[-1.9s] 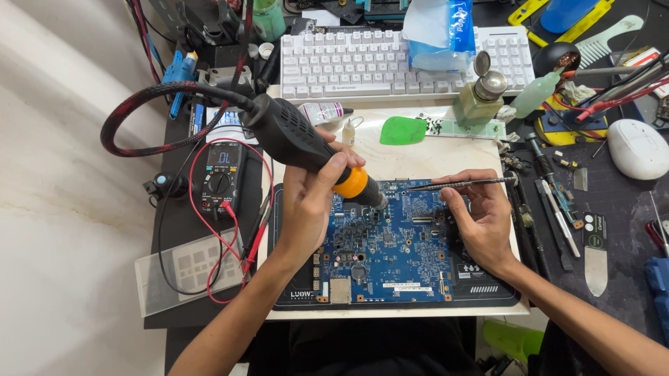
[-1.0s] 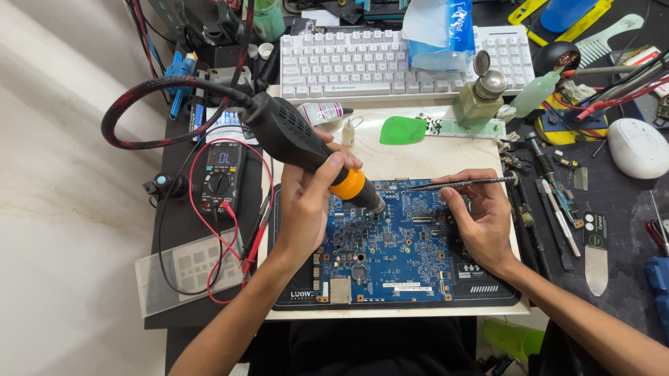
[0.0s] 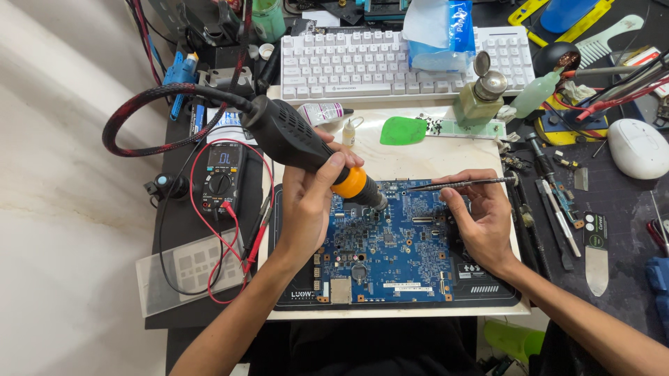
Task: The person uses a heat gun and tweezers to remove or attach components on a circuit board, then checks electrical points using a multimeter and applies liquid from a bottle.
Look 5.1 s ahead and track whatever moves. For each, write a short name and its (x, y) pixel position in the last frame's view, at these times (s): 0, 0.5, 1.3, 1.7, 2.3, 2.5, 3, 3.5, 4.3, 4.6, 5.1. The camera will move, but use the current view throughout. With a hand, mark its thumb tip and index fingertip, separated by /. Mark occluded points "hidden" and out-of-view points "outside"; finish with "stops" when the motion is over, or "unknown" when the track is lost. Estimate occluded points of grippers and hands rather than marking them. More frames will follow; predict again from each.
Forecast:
dark metal tweezers: (458, 184) (457, 183) (456, 185) (455, 186) (435, 199) stops
right hand: (446, 194)/(454, 178) (445, 195)/(453, 179) (444, 196)/(450, 179) (441, 198)/(448, 181) (423, 212)/(423, 198) stops

